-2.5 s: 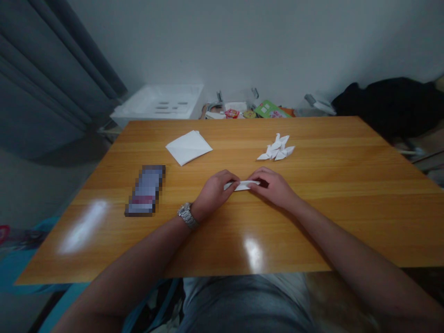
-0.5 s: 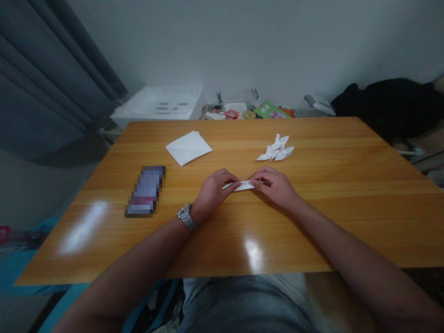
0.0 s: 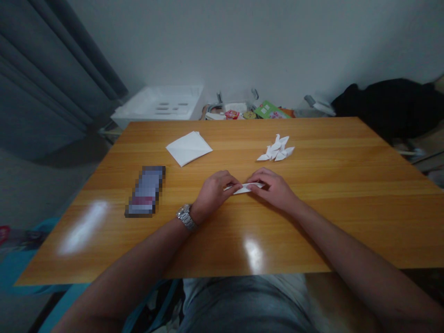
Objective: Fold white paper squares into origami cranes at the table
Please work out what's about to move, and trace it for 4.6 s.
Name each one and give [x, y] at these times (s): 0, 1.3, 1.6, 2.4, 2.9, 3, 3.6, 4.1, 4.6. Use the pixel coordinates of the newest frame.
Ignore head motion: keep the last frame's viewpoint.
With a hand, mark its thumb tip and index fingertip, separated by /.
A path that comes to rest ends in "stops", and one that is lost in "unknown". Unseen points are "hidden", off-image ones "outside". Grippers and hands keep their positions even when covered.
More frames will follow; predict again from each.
partly folded white paper crane: [245, 188] [248, 180] [249, 179] [248, 180] [248, 180] [248, 180] [246, 186] [247, 186] [249, 183]
left hand: [241, 187]/[239, 188] [238, 182]/[237, 181] [238, 181]/[238, 178] [239, 181]/[236, 182] [237, 180]/[235, 181] [237, 180]/[236, 181] [241, 185]/[240, 186] stops
right hand: [249, 187]/[248, 187] [257, 177]/[257, 179] [257, 177]/[257, 179] [256, 178]/[256, 180] [256, 177]/[257, 179] [256, 178]/[256, 180] [251, 185]/[252, 186] [250, 184]/[250, 186] [255, 179]/[254, 180]

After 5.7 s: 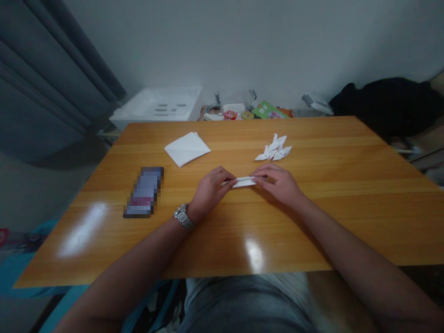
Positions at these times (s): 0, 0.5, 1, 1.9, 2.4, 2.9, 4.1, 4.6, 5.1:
left hand: [237, 182]/[236, 184] [235, 182]/[235, 183] [240, 190]/[240, 185] [240, 189]/[240, 188] [239, 187]/[238, 187] [241, 187]/[239, 187] [242, 194]/[239, 193] [240, 195]/[242, 184] [239, 195]/[242, 182]
right hand: [254, 180]/[251, 179] [256, 178]/[254, 180] [254, 180]/[253, 183] [249, 186]/[248, 186] [248, 185]/[247, 186] [246, 186]/[246, 187] [246, 190]/[243, 191] [251, 189]/[244, 183] [252, 194]/[243, 181]

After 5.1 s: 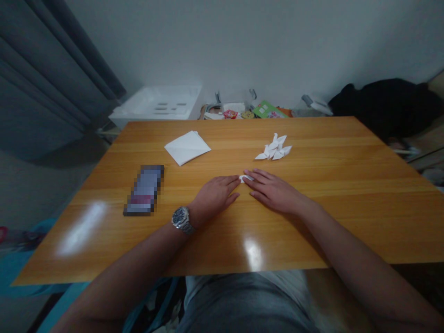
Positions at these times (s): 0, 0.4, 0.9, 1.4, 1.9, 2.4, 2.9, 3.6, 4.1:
partly folded white paper crane: [242, 178] [242, 178] [242, 179] [241, 178] [245, 181] [245, 184] [246, 183] [246, 187] [245, 190]
left hand: [238, 194]/[242, 181] [237, 196]/[241, 182] [237, 194]/[242, 180] [230, 188]/[238, 177] [236, 192]/[243, 180] [236, 185]/[236, 182] [236, 180]/[235, 181] [241, 180]/[237, 182] [239, 178]/[235, 180]
right hand: [252, 193]/[242, 180] [250, 197]/[243, 179] [244, 196]/[241, 176] [244, 192]/[241, 180] [248, 184]/[246, 180] [250, 186]/[247, 182] [247, 188]/[247, 182] [245, 189]/[248, 189] [243, 191]/[243, 193]

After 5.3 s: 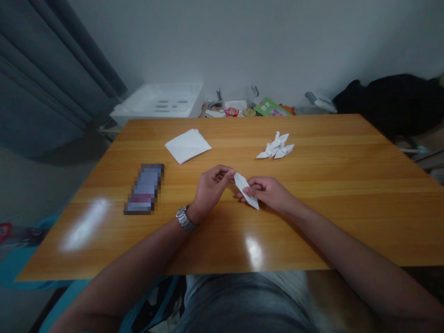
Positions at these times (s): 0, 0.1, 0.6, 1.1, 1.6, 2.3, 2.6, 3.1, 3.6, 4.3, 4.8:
partly folded white paper crane: [246, 189] [245, 188] [246, 188] [244, 186] [241, 182] [237, 180] [240, 183] [239, 183] [242, 186] [243, 186] [245, 189]
left hand: [236, 172]/[234, 176] [239, 174]/[236, 175] [243, 179]/[238, 183] [242, 180]/[238, 182] [241, 177]/[239, 179] [239, 174]/[234, 180] [242, 179]/[238, 183] [241, 178]/[237, 184] [243, 182]/[239, 187] [237, 181]/[235, 172] [242, 194]/[247, 185]
right hand: [243, 190]/[243, 192] [244, 189]/[243, 190] [242, 188]/[242, 191] [243, 188]/[242, 192] [243, 190]/[242, 193] [239, 195]/[240, 201] [240, 194]/[239, 201] [241, 192]/[241, 201] [245, 186]/[247, 191] [248, 186]/[250, 191] [250, 187]/[254, 192]

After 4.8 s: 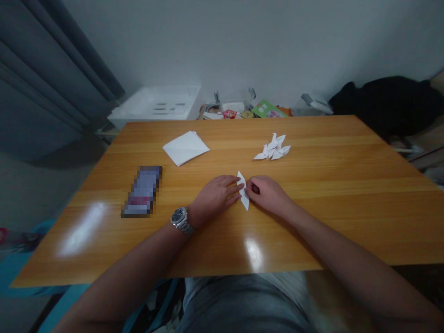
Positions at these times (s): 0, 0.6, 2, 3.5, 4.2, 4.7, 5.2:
left hand: [241, 195]/[245, 187] [241, 197]/[245, 187] [238, 195]/[243, 186] [239, 189]/[239, 188] [238, 186]/[236, 184] [238, 186]/[238, 185] [239, 192]/[239, 185]
right hand: [248, 188]/[252, 194] [246, 190]/[252, 194] [247, 191]/[244, 192] [244, 188]/[244, 190] [244, 185]/[246, 185] [245, 186]/[243, 186] [246, 189]/[242, 186]

